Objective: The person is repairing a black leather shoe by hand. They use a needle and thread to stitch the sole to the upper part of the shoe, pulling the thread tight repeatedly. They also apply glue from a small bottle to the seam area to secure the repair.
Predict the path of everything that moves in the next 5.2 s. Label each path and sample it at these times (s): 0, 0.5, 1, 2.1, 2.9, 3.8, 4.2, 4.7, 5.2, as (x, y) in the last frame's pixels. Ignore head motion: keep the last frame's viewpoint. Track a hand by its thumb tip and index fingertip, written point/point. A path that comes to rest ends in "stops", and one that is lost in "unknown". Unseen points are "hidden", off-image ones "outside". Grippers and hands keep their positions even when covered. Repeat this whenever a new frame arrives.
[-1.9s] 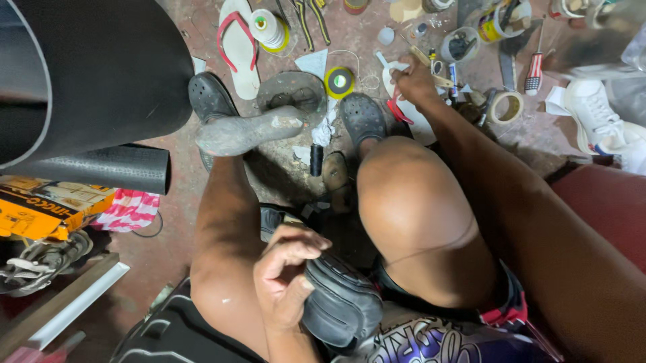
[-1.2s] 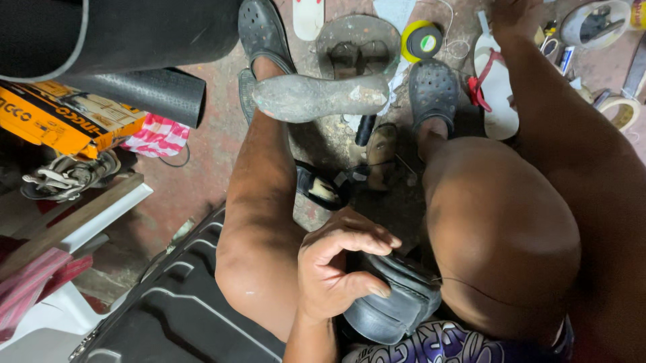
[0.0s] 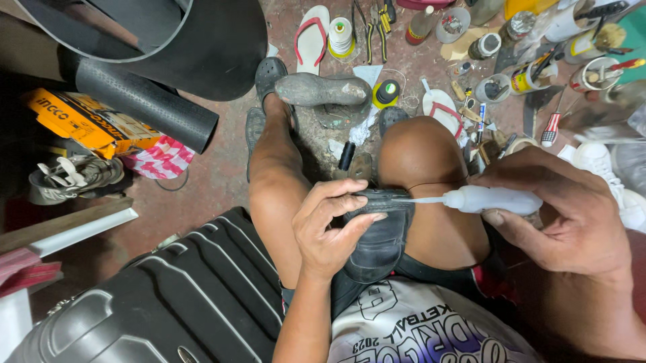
black leather shoe: (378, 234) (380, 234) (380, 233) (383, 233) (385, 235) (389, 235) (399, 243) (400, 244) (408, 245)
small white glue bottle: (490, 200) (477, 202) (474, 198) (489, 198) (475, 199) (441, 159) (425, 176) (434, 189) (439, 195)
left hand: (381, 216)/(358, 204) (384, 215)/(361, 203) (382, 214)/(360, 202) (382, 213)/(357, 200) (385, 216)/(360, 202) (391, 215)/(370, 187) (401, 228)/(380, 199) (396, 225)/(370, 207) (402, 229)/(374, 205)
right hand: (493, 214)/(490, 184) (484, 215)/(474, 183) (477, 209)/(463, 176) (487, 210)/(479, 176) (473, 214)/(464, 178) (422, 185)/(429, 146) (404, 202)/(407, 165) (407, 209)/(411, 184) (415, 217)/(414, 194)

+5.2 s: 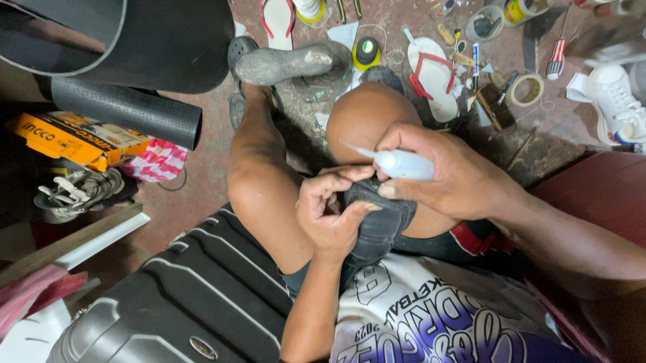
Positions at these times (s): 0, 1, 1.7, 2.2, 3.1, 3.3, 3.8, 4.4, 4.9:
black leather shoe: (382, 220) (376, 221) (366, 223) (363, 221) (366, 210) (366, 210) (357, 207) (323, 198) (322, 195)
small white glue bottle: (404, 164) (404, 168) (415, 180) (429, 187) (426, 169) (429, 174) (432, 165) (483, 159) (488, 171)
left hand: (373, 205)/(344, 184) (375, 224)/(332, 198) (300, 245)/(367, 182) (309, 247)/(366, 181) (302, 229)/(365, 169) (303, 227)/(367, 167) (312, 247)/(355, 174) (320, 255)/(325, 184) (318, 252)/(326, 181)
right hand: (384, 191)/(382, 167) (385, 194)/(381, 179) (393, 214)/(385, 186) (406, 217)/(399, 191) (402, 201)/(391, 179) (406, 212)/(392, 178) (411, 199)/(401, 179) (464, 180)/(470, 139) (460, 189)/(490, 150)

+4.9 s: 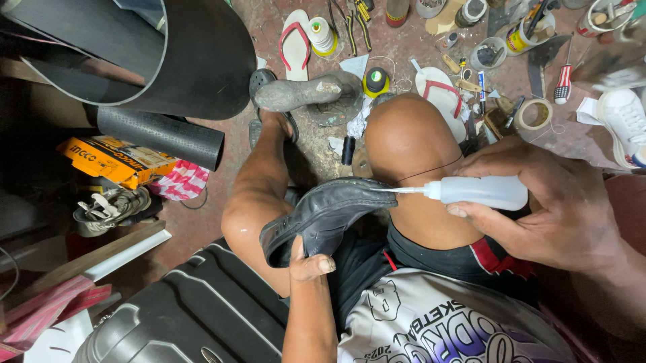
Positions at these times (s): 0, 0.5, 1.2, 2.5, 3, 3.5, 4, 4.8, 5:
black leather shoe: (327, 214) (327, 214) (327, 213) (343, 209) (344, 206) (341, 214) (330, 221) (315, 221) (317, 219)
small white glue bottle: (478, 192) (474, 193) (474, 194) (416, 159) (420, 159) (417, 168) (456, 166) (466, 204) (467, 204)
left hand: (323, 268)/(331, 200) (322, 266)/(334, 197) (323, 264)/(337, 198) (329, 253)/(346, 199) (327, 253)/(351, 189) (338, 265)/(353, 211) (341, 281)/(348, 213) (347, 275)/(350, 205) (346, 273)/(348, 204)
right hand: (453, 209)/(478, 172) (452, 211)/(471, 174) (453, 211)/(471, 176) (393, 182)/(394, 174) (395, 178)/(394, 170) (395, 194)/(395, 188) (445, 186)/(437, 161) (445, 220)/(447, 186) (444, 216)/(448, 189)

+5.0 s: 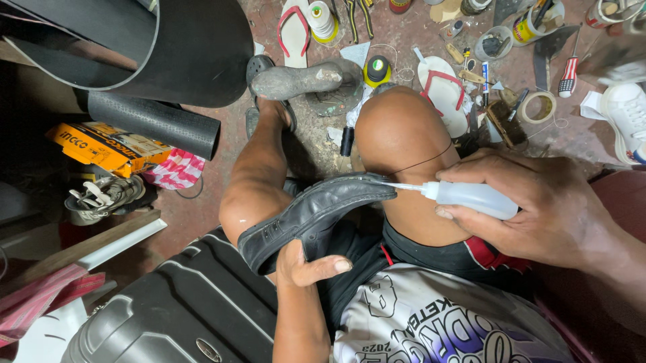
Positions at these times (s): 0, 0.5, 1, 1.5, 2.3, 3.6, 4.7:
black leather shoe: (315, 212) (315, 213) (315, 216) (326, 212) (295, 174) (287, 181) (337, 188)
small white glue bottle: (470, 198) (473, 199) (475, 201) (417, 166) (483, 40) (420, 33) (420, 33)
left hand: (345, 268)/(348, 197) (346, 269)/(349, 199) (344, 269)/(347, 200) (336, 270)/(342, 204) (238, 176)/(275, 147) (242, 169)/(266, 161) (293, 167)/(334, 139)
right hand: (446, 210)/(451, 182) (447, 212)/(450, 182) (452, 215)/(454, 183) (391, 189)/(384, 161) (477, 54)/(478, 35) (424, 54)/(433, 40) (504, 85)/(501, 89)

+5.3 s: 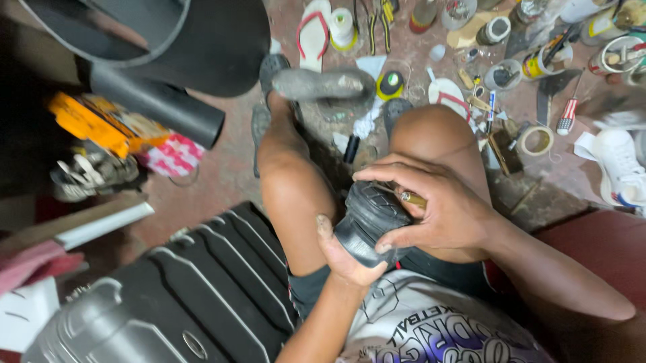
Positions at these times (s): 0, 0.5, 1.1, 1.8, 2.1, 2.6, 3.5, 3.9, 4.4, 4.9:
black leather shoe: (373, 222) (365, 233) (366, 237) (368, 227) (371, 210) (374, 210) (373, 208) (387, 206) (428, 188) (424, 183)
wooden-handled stitching awl: (412, 200) (487, 200) (414, 264) (411, 242) (434, 227) (450, 221) (449, 214) (465, 210) (573, 176) (569, 173)
left hand: (317, 216)/(372, 187) (311, 218)/(362, 201) (314, 221)/(367, 202) (338, 235)/(368, 200) (398, 236)/(392, 202) (423, 231)/(417, 214) (425, 227)/(421, 208) (382, 232)/(381, 200) (354, 270)/(318, 240) (271, 276)/(268, 269)
right hand: (381, 249)/(358, 175) (474, 206)/(469, 192) (428, 270)/(400, 254) (444, 266)/(412, 241) (470, 247)/(442, 223) (476, 246)/(452, 227) (472, 244)/(466, 235) (476, 220)/(475, 214) (538, 172)/(533, 169) (535, 175)/(530, 172)

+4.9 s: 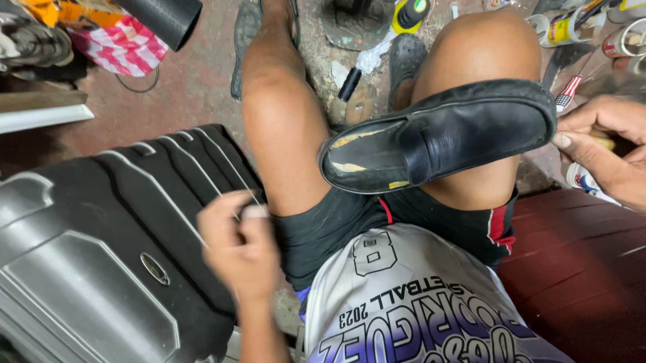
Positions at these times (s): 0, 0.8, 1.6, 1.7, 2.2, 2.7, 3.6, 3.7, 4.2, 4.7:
black leather shoe: (436, 137) (428, 138) (416, 144) (418, 144) (412, 142) (411, 150) (408, 151) (413, 149) stops
wooden-handled stitching awl: (598, 142) (588, 140) (598, 144) (591, 145) (528, 148) (512, 149) hidden hidden hidden (510, 146)
black thread strand: hidden (306, 199) (423, 143) (441, 135) (549, 83) (547, 87) (539, 86) (544, 84) (574, 74) (570, 78)
left hand: (254, 208)/(252, 200) (318, 212)/(314, 212) (291, 181)/(305, 188) (323, 168)/(336, 167) (382, 167)/(384, 163) (382, 185)/(405, 155) (388, 182)/(406, 148) (389, 182)/(412, 151) (384, 161)/(390, 150) (384, 163)/(387, 154)
right hand: (561, 141)/(555, 138) (551, 139)/(543, 137) (562, 146)/(545, 133) (559, 147)/(544, 135) (575, 168)/(539, 141) (559, 168)/(518, 141) (518, 167)/(511, 159) (526, 167)/(513, 150) (529, 170)/(515, 144) (526, 160)/(536, 146)

